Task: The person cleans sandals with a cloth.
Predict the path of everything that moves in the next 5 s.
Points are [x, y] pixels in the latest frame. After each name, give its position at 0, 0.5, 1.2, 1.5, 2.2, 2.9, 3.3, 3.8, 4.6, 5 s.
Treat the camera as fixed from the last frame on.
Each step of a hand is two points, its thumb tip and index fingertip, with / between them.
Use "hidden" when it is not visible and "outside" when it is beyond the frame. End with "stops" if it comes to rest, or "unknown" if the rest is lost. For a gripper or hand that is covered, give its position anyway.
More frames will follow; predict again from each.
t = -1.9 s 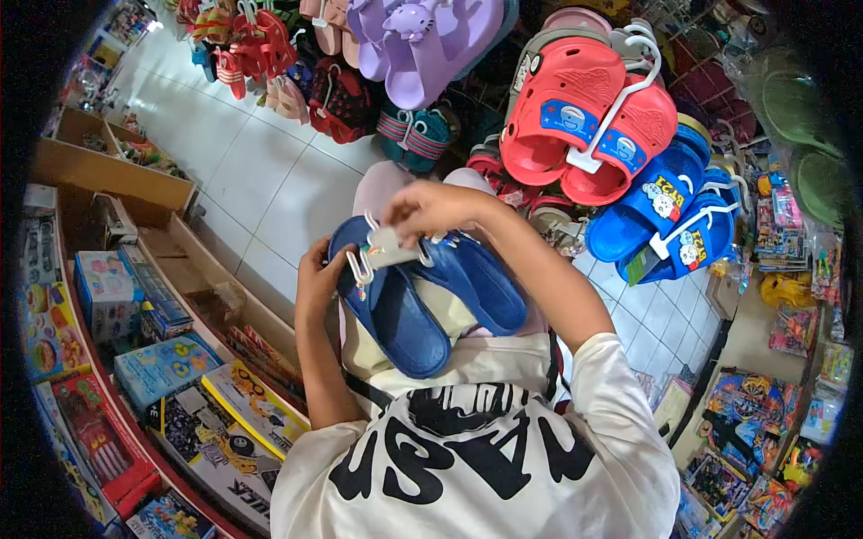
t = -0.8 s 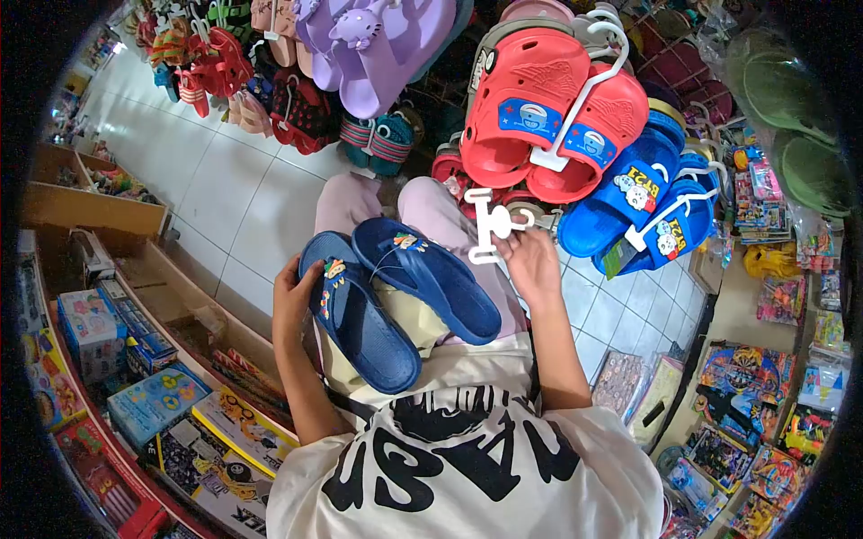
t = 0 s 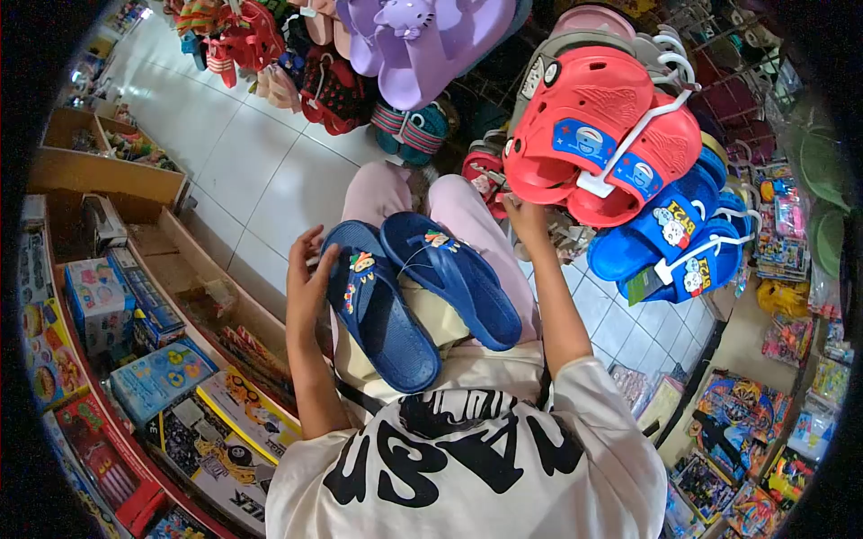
navy blue flip-flop: [379, 309] [384, 317] [379, 318] [387, 313] [293, 254] [381, 283] [434, 321] [429, 326] [427, 327] [435, 323]
navy blue flip-flop: [453, 276] [463, 293] [458, 289] [460, 285] [308, 157] [370, 200] [439, 247] stops
pale yellow cloth: [431, 315] [431, 315] [431, 315] [431, 315] [388, 329] [638, 356] [581, 360] [509, 297] [516, 315] [537, 325]
left hand: [334, 247]/[325, 231] [360, 273]/[433, 243] [348, 283]/[436, 224] [359, 289]/[445, 234] [253, 251]/[248, 159] [339, 296]/[316, 212] [398, 329]/[403, 240] [427, 353]/[428, 306] [441, 361]/[424, 305] [445, 347]/[424, 304]
right hand: [503, 195]/[509, 186] [469, 361]/[467, 355] [479, 348]/[473, 340] [473, 348]/[469, 340] [429, 338]/[410, 311] [678, 391]/[708, 341] [642, 370]/[642, 329] [473, 328]/[462, 296] [478, 358]/[463, 329] [506, 361]/[507, 338]

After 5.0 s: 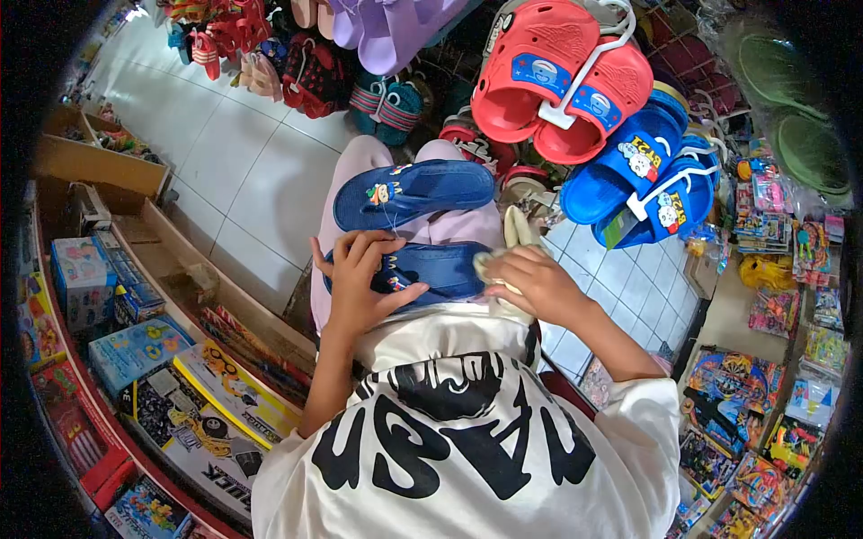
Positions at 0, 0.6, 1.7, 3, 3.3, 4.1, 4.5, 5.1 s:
navy blue flip-flop: [413, 193] [413, 193] [420, 196] [384, 248] stops
pale yellow cloth: [515, 263] [494, 245] [505, 210] [526, 244] [516, 237] [533, 265] [533, 266] [585, 246]
left hand: [423, 290]/[401, 245] [414, 280]/[397, 244] [408, 207]/[412, 177] [498, 261]/[508, 216] [504, 275]/[490, 240] [491, 231]/[484, 194] [483, 211]/[467, 206] [529, 181]/[531, 173]
right hand: [487, 302]/[486, 277] [495, 248]/[495, 219] [511, 221]/[495, 197] [528, 258]/[536, 221] [522, 260]/[525, 219] [553, 261]/[556, 242] [587, 256]/[592, 225] [591, 284]/[599, 256]

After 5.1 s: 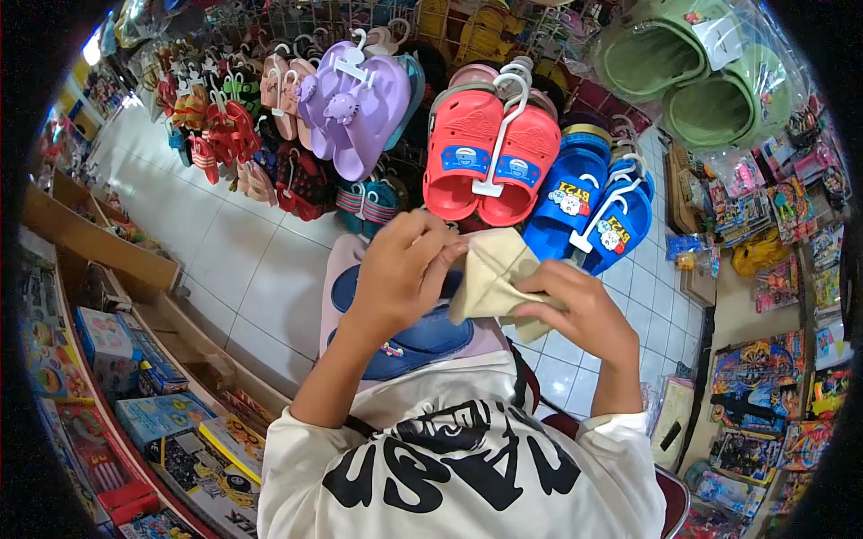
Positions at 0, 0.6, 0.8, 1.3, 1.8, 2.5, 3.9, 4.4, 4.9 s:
navy blue flip-flop: [349, 286] [349, 286] [349, 286] [349, 286] [349, 286] [349, 286] [393, 277] [386, 270] [393, 265]
pale yellow cloth: [496, 279] [501, 315] [484, 302] [486, 315] [488, 304] [474, 317] [523, 305] [444, 275] [494, 284]
left hand: [452, 245]/[454, 238] [467, 293]/[458, 279] [450, 275]/[446, 271] [459, 306]/[444, 280] [432, 306]/[421, 268] [392, 253]/[389, 243] [382, 276]/[382, 259] [392, 295]/[383, 266] [395, 293]/[386, 265]
right hand: [522, 309]/[524, 287] [533, 304]/[542, 287] [518, 334]/[520, 312] [535, 288]/[539, 280] [549, 263]/[546, 254] [550, 281]/[532, 288] [525, 295]/[520, 259] [440, 317]/[427, 272] [479, 273]/[481, 252]

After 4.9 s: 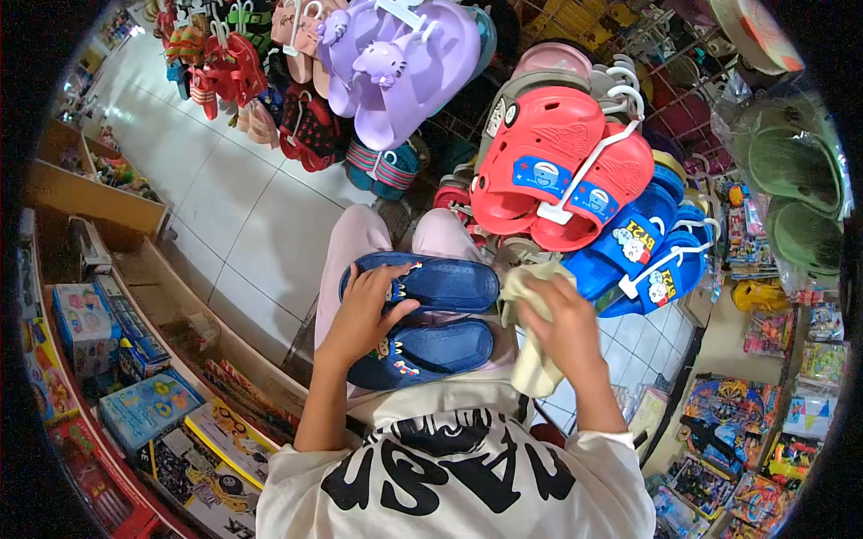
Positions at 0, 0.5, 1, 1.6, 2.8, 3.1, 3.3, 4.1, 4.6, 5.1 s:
navy blue flip-flop: [422, 283] [411, 278] [420, 285] [421, 287] [402, 290] [401, 290] [404, 290] [405, 292] stops
pale yellow cloth: [534, 323] [471, 306] [489, 308] [481, 307] [468, 294] [474, 280] [477, 279] [475, 284] stops
left hand: [415, 306]/[408, 269] [413, 313]/[403, 274] [416, 313]/[408, 277] [418, 318]/[408, 289] [409, 317]/[389, 260] [412, 316]/[389, 269] stops
right hand: [519, 306]/[527, 282] [453, 343]/[434, 286] [479, 323]/[461, 306] [464, 313]/[453, 291] [450, 282]/[438, 248] [441, 286]/[431, 253] [440, 284]/[432, 252] [445, 282]/[429, 255] [436, 290]/[418, 260] [430, 292]/[420, 260]

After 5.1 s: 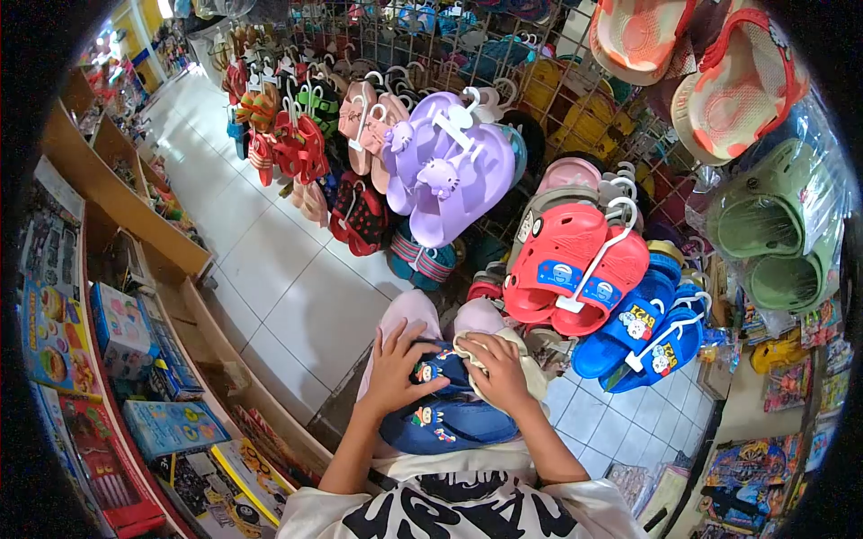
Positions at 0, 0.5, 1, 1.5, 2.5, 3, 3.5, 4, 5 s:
navy blue flip-flop: [446, 371] [439, 369] [438, 372] [438, 372] [440, 395] [440, 395] [448, 373] stops
pale yellow cloth: [507, 365] [508, 363] [494, 371] [495, 377] [507, 397] [507, 397] [508, 374] [495, 373] [505, 367]
left hand: [446, 383]/[436, 348] [440, 382]/[432, 350] [438, 384]/[433, 349] [417, 371]/[420, 348] [313, 300]/[359, 263] [349, 307]/[395, 277] [447, 380]/[441, 359] [446, 390]/[444, 376] [448, 393]/[447, 374]
right hand: [465, 369]/[459, 341] [454, 366]/[447, 342] [465, 375]/[459, 347] [471, 375]/[464, 339] [584, 332]/[564, 299] [574, 336]/[548, 298] [470, 378]/[463, 349] [486, 379]/[456, 363] [491, 355]/[464, 354]

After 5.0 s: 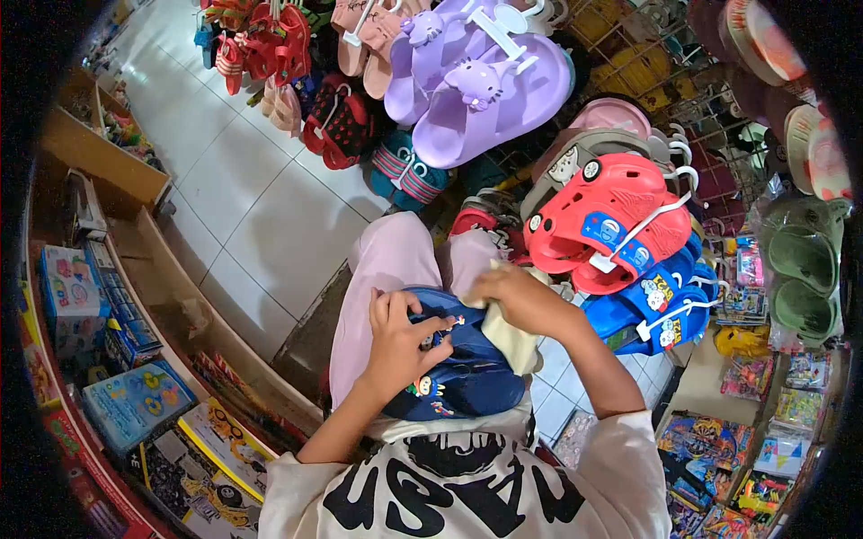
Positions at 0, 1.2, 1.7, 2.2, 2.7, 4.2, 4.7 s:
navy blue flip-flop: [452, 327] [463, 323] [462, 327] [466, 332] [462, 311] [470, 295] [484, 305]
pale yellow cloth: [515, 321] [529, 346] [534, 336] [538, 350] [518, 333] [515, 329] [542, 352]
left hand: [448, 348]/[449, 324] [435, 322]/[435, 304] [436, 323]/[435, 306] [440, 321]/[437, 306] [439, 284]/[432, 273] [450, 293]/[450, 267] [457, 305]/[456, 281]
right hand: [498, 304]/[466, 299] [503, 349]/[479, 329] [485, 339]/[456, 332] [519, 351]/[497, 348] [495, 358]/[475, 347] [489, 336]/[467, 314] [543, 352]/[527, 333]

